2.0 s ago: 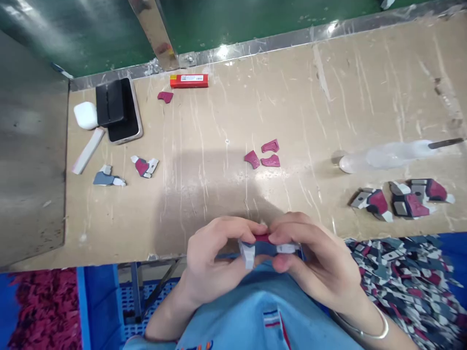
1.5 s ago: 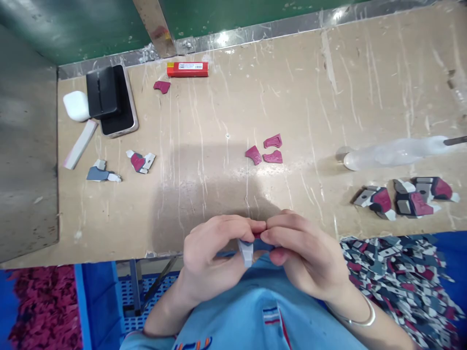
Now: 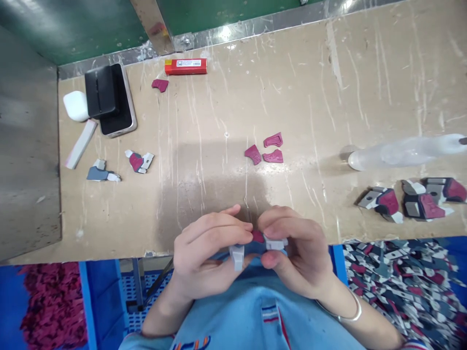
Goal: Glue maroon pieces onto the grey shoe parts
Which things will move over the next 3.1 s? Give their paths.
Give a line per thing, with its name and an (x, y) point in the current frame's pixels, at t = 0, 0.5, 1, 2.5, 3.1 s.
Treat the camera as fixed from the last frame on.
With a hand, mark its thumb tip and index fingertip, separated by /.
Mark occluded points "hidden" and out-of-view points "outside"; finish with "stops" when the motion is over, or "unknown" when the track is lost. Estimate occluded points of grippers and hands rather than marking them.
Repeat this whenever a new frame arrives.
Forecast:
grey shoe part with maroon panel: (255, 246) (253, 246) (256, 246) (371, 187) outside
left hand: (261, 246)/(256, 242) (266, 244)/(261, 243) (257, 243)/(261, 238) (216, 20)/outside (207, 63)/(193, 36)
right hand: (262, 260)/(261, 242) (265, 248)/(252, 250) (264, 252)/(256, 238) (381, 202)/(373, 197) outside/(402, 200)

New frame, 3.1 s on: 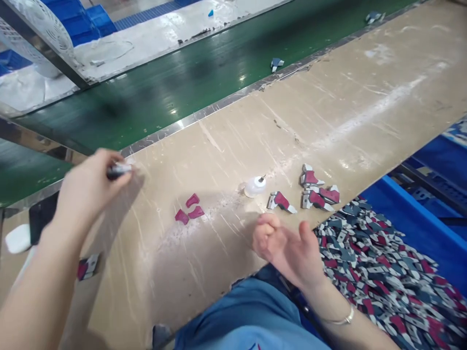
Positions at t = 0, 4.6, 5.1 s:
grey shoe part: (119, 170) (179, 273) (185, 273)
clear glue bottle: (255, 186) (234, 242) (257, 198)
left hand: (132, 173)/(118, 163) (188, 279)/(169, 252) (189, 279)/(173, 252)
right hand: (308, 217)/(260, 225) (231, 244)/(212, 231) (220, 244)/(211, 239)

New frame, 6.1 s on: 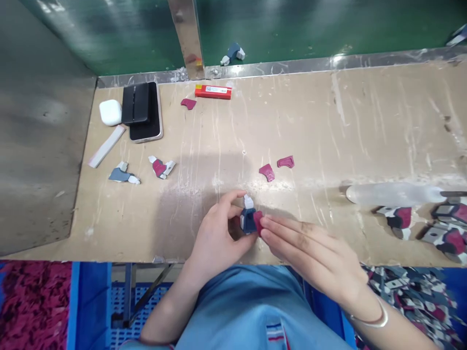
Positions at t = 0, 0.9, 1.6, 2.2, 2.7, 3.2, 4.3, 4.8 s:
grey shoe part: (248, 218) (249, 217) (242, 216) (241, 217) (243, 217) (249, 214) (259, 223) (262, 233)
maroon piece: (258, 222) (250, 222) (240, 222) (238, 222) (241, 219) (247, 216) (253, 232) (258, 233)
left hand: (251, 229)/(247, 195) (256, 241)/(246, 196) (266, 240)/(245, 216) (257, 237)/(244, 212) (263, 232)/(258, 213) (257, 223)/(249, 212) (256, 232)/(215, 232) (270, 275)/(238, 222)
right hand: (279, 237)/(253, 227) (259, 233)/(250, 234) (255, 236)/(267, 231) (255, 235)/(267, 233) (255, 234)/(268, 228) (254, 238)/(273, 238) (258, 236)/(254, 214) (256, 251)/(256, 226)

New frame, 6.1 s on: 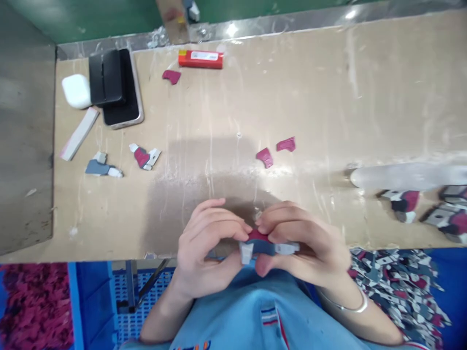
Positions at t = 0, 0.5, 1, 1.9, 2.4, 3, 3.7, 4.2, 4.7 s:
grey shoe part with maroon panel: (403, 202) (403, 202) (403, 202) (403, 202) (403, 202) (403, 202) (402, 186) hidden hidden
grey shoe part: (261, 246) (403, 213) (421, 210) (421, 210) (421, 210) (421, 210) (425, 211) hidden hidden
grey shoe part: hidden outside outside outside outside outside (292, 92) (263, 198) (297, 221)
clear glue bottle: (405, 177) (405, 177) (405, 177) (405, 177) (405, 177) (405, 177) (405, 177) (405, 177) (394, 168)
maroon piece: (258, 235) (405, 210) (428, 210) (428, 210) (428, 210) (428, 210) (429, 211) hidden hidden
grey shoe part with maroon panel: (449, 220) (449, 220) (449, 220) (432, 208) (431, 208) (420, 211) hidden hidden hidden
grey shoe part with maroon panel: (457, 194) (457, 194) (457, 194) (456, 183) (449, 183) (446, 185) outside hidden hidden
left hand: (245, 238)/(244, 243) (226, 174)/(232, 151) (321, 11)/outside (274, 47)/(253, 31) (285, 50)/(256, 34) (291, 47)/(257, 10) unknown
right hand: (250, 267)/(260, 245) (382, 220)/(392, 223) (418, 231)/(445, 224) outside/(430, 190) outside/(441, 183) (445, 195)/(420, 195) (373, 205)/(400, 172) outside/(390, 229) (401, 149)/(364, 164)

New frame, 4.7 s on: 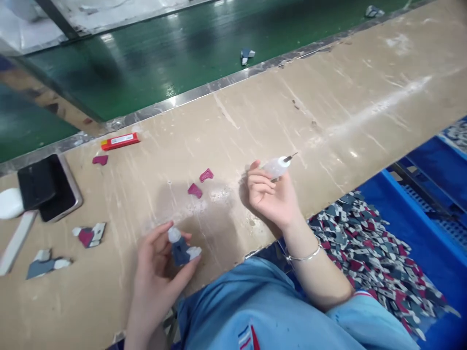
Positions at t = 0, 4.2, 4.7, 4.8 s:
grey shoe part: (181, 250) (193, 239) stops
left hand: (192, 253)/(172, 226) (206, 246)/(186, 218) stops

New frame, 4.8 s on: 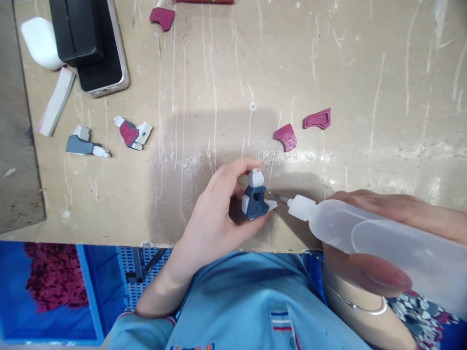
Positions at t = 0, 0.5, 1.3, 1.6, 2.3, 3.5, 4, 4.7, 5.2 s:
grey shoe part: (255, 198) (251, 201) (250, 201) (243, 192) (242, 193) (237, 205) (248, 202) (273, 208) (271, 208)
maroon piece: (285, 136) (285, 136) (273, 149) (288, 164) (248, 193) (232, 210) (246, 211) (264, 221) (267, 215)
left hand: (266, 211)/(263, 167) (259, 208)/(257, 168) (251, 207)/(251, 174) (258, 204)/(242, 163) (252, 209)/(246, 162) (256, 228)/(242, 175) (256, 212)/(255, 174) (272, 219)/(256, 201) (284, 217)/(254, 203)

